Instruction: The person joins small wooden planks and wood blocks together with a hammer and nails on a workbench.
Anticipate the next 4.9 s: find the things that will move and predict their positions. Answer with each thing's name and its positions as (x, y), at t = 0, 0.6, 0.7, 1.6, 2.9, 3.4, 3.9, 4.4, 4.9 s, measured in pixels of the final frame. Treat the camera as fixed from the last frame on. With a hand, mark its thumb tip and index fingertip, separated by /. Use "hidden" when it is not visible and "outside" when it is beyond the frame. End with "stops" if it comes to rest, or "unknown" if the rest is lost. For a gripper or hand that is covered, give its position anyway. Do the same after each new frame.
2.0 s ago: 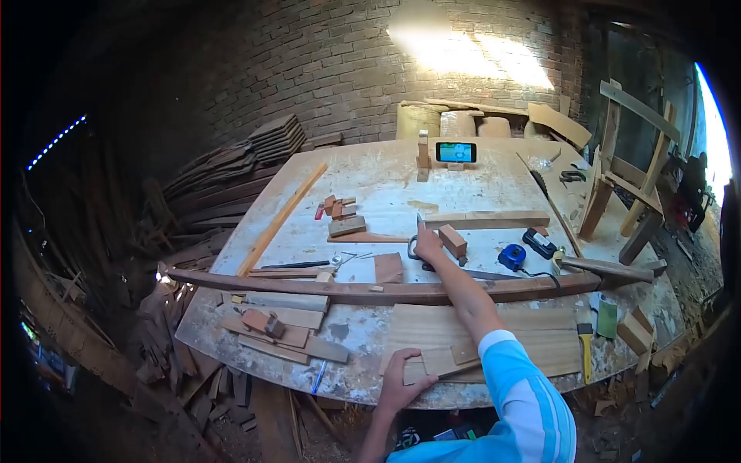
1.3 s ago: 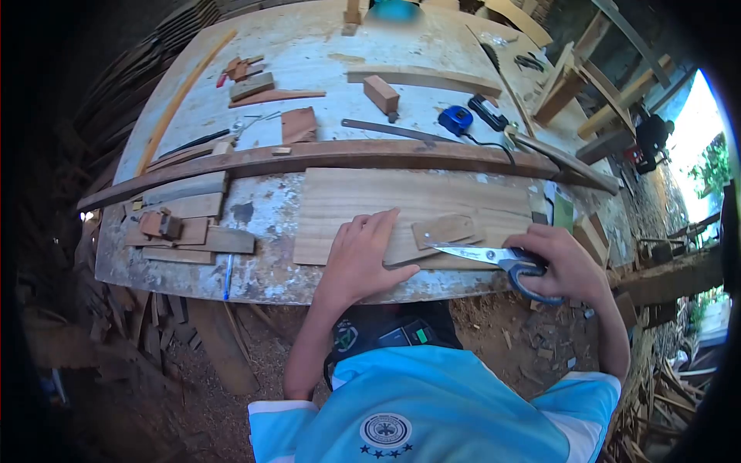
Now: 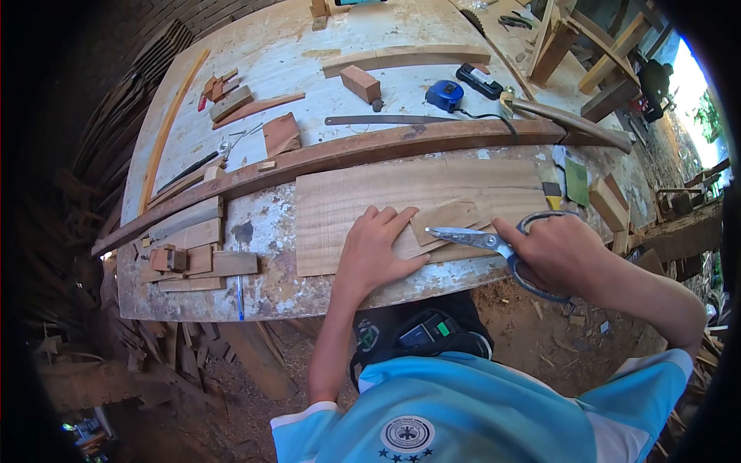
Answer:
black-handled scissors: (493, 242) (485, 261) (486, 265) (483, 277) (329, 116) stops
claw hammer with wooden handle: (564, 118) (564, 118) (564, 118) (564, 118) (563, 119) (547, 78) (575, 140) (458, 198) (494, 199)
stack of thin wooden planks: (415, 240) (417, 241) (417, 240) (426, 241) (405, 242) (388, 172) (391, 177) (383, 195) (384, 204)
small flat wood block with nails: (445, 220) (445, 221) (445, 221) (441, 210) (435, 216) (432, 187) (413, 197) (409, 215) (407, 218)
left hand: (422, 257)/(411, 209) (420, 257)/(415, 209) (420, 257)/(415, 209) (437, 258)/(402, 218) (383, 286)/(361, 243) (346, 167)/(354, 122) (341, 134)/(394, 134) (345, 146)/(388, 138) (341, 145)/(384, 136)
right hand: (526, 257)/(511, 226) (510, 291)/(503, 250) (504, 296)/(502, 256) (484, 310)/(501, 259) (608, 129)/(599, 134) (544, 64)/(551, 76) (625, 199)/(633, 162) (513, 311)/(537, 247) (524, 274)/(541, 237)

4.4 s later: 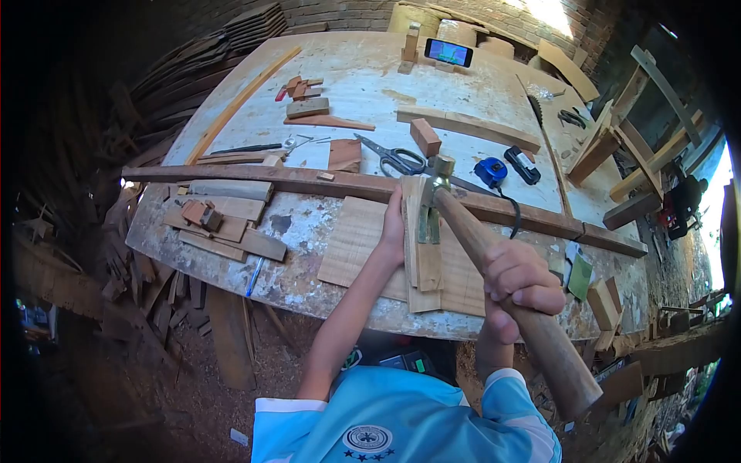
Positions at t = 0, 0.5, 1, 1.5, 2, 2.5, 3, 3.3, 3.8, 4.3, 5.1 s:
claw hammer with wooden handle: (482, 245) (514, 257) (519, 261) (516, 279) (503, 267) (494, 265) (499, 287) (496, 266) (488, 259) (483, 239) (474, 253)
small flat wood block with nails: (430, 262) (428, 263) (426, 264) (426, 264) (425, 261) (424, 263) (418, 271) (424, 260) stops
right hand: (498, 332)/(525, 295) (511, 312)/(530, 291) (508, 309)/(526, 290) (509, 339)/(530, 317) (489, 328)/(511, 305) (482, 324)/(506, 305) (510, 349)/(533, 329) (482, 321)/(509, 303) (488, 315)/(510, 301) (478, 299)/(503, 283) (475, 325)/(494, 308)

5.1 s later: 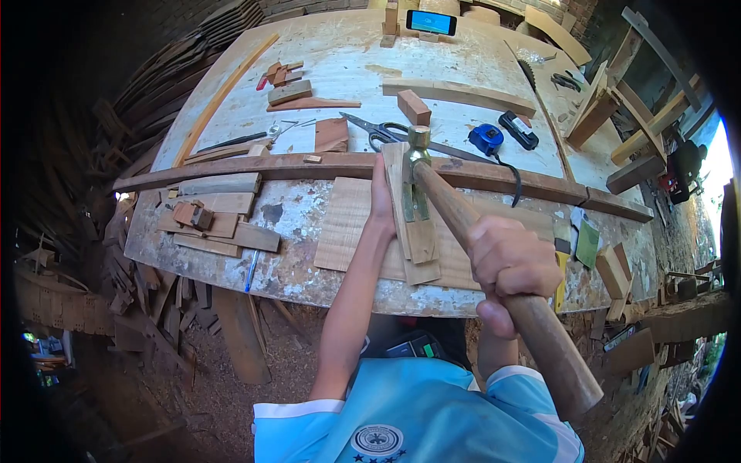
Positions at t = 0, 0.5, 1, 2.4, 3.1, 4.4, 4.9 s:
claw hammer with wooden handle: (471, 229) (479, 246) (467, 275) (551, 289) (507, 261) (466, 253) (446, 241)
stack of thin wooden planks: (399, 211) (403, 166) (398, 177) (395, 188) (405, 189) (377, 177) (373, 175)
small flat wood block with nails: (421, 236) (420, 213) (410, 217) (411, 228) (417, 229) (402, 229) (396, 232)
left hand: (375, 153)/(419, 152) (364, 100)/(433, 116) (362, 126)/(419, 128) (390, 169)/(393, 126) (406, 166)/(416, 133) (361, 149)/(386, 123) (363, 160)/(386, 134)
right hand: (479, 310)/(500, 289) (486, 364)/(496, 363) (463, 362)/(478, 369) (528, 291)/(545, 258) (487, 243)/(492, 206) (443, 237)/(446, 206) (434, 247)/(443, 215)

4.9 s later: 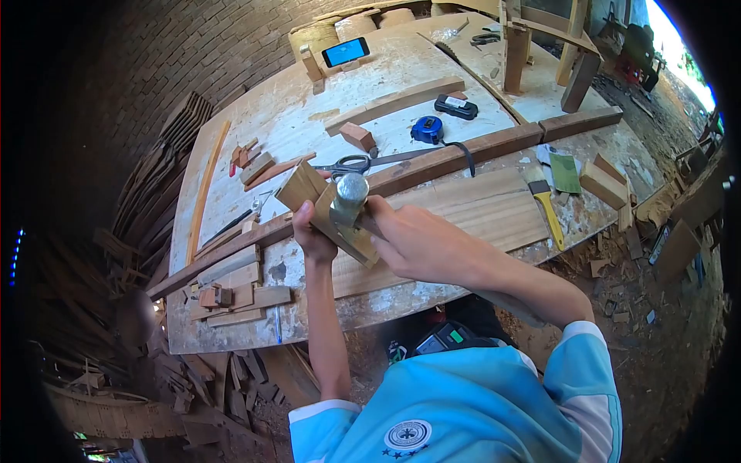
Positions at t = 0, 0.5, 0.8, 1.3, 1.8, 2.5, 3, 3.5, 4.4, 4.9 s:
claw hammer with wooden handle: (388, 231) (399, 241) (401, 231) (406, 234) (399, 235) (387, 228) (376, 232) (375, 204) (367, 178) (393, 186)
small flat wood block with nails: (358, 243) (365, 247) (363, 235) (360, 235) (356, 235) (349, 235) stops
left hand: (303, 201)/(320, 173) (312, 204)/(330, 178) (304, 195)/(323, 164) (309, 193)/(322, 163) (296, 200)/(313, 175) (261, 220)/(295, 181) (255, 223)/(297, 185) (262, 213)/(310, 184) (271, 214)/(303, 180) (269, 213)/(302, 181)
right hand: (378, 240)/(378, 213) (392, 249)/(390, 226) (394, 241)/(391, 219) (389, 231)/(382, 208) (374, 226)/(369, 190) (358, 217)/(359, 197) (354, 226)/(351, 199) (338, 188)/(343, 164) (327, 149)/(338, 141) (350, 168)/(369, 138)

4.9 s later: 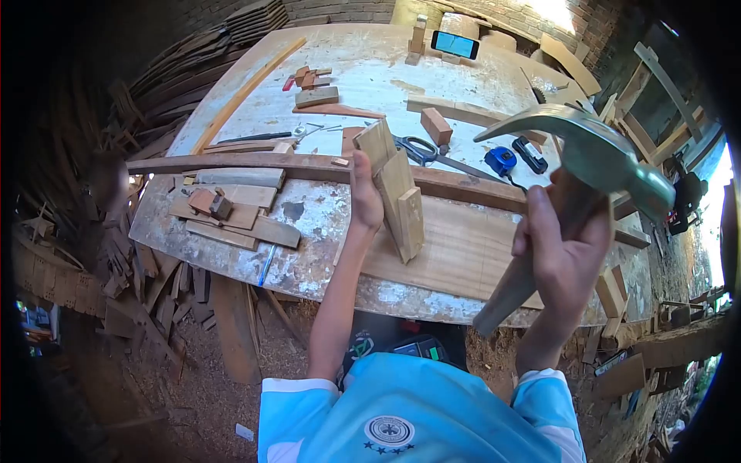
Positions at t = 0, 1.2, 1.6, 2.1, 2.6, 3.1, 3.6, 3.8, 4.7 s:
claw hammer with wooden handle: (556, 226) (519, 319) (523, 322) (549, 325) (519, 363) (604, 308) (545, 315) (544, 311) (555, 300)
stack of thin wooden planks: (394, 185) (459, 265) (465, 266) (481, 251) (489, 255) (484, 254) (494, 221) (503, 222) (518, 191)
small flat wood block with nails: (411, 220) (452, 289) (463, 284) (477, 277) (497, 271) (496, 266) (499, 232) (511, 235) (537, 210)
left hand: (348, 152)/(390, 139) (492, 256)/(478, 213) (422, 304)/(444, 273) (434, 264)/(460, 242) (450, 274)/(478, 241) (448, 269)/(471, 237) (461, 226)/(497, 192) (488, 245)/(517, 195) (536, 206)/(537, 173)
right hand: (532, 184)/(554, 170) (502, 300)/(517, 278) (525, 283)/(515, 288) (540, 302)/(536, 293) (493, 341)/(496, 327) (608, 289)/(599, 271) (534, 280)/(538, 274) (535, 273)/(540, 269) (555, 231)/(561, 224)

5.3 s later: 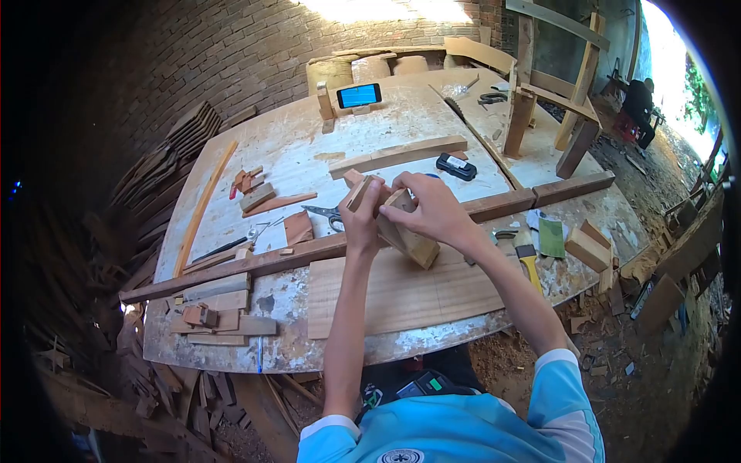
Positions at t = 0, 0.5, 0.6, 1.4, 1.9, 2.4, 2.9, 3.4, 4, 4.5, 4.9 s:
claw hammer with wooden handle: (527, 284) (527, 284) (527, 284) (527, 284) (527, 284) (527, 284) (527, 284) (527, 284) (489, 302) (447, 332) (449, 327)
stack of thin wooden planks: (382, 215) (391, 227) (396, 232) (374, 279) (368, 275) (355, 278) (367, 269) (357, 275) stops
small flat wood block with nails: (405, 219) (414, 229) (420, 230) (365, 261) (362, 255) (359, 255) (421, 227) (390, 281) (376, 348) (382, 346) (383, 345)
left hand: (376, 181)/(384, 181) (381, 194)/(390, 199) (382, 200)/(391, 204) (360, 303)/(344, 262) (367, 288)/(345, 263) (362, 287)/(346, 264) (370, 283)/(353, 247) (403, 303)/(388, 269) (378, 348)/(382, 349) (377, 346)/(389, 363) (378, 345)/(388, 362)
right hand: (383, 210)/(402, 192) (410, 195)/(410, 192) (421, 191)/(415, 192) (353, 234)/(363, 240) (346, 239)/(364, 233) (346, 236)/(356, 228) (413, 190)/(410, 197) (433, 251)/(438, 236) (465, 291)/(466, 279) (406, 325)/(412, 315) (413, 324)/(409, 309)

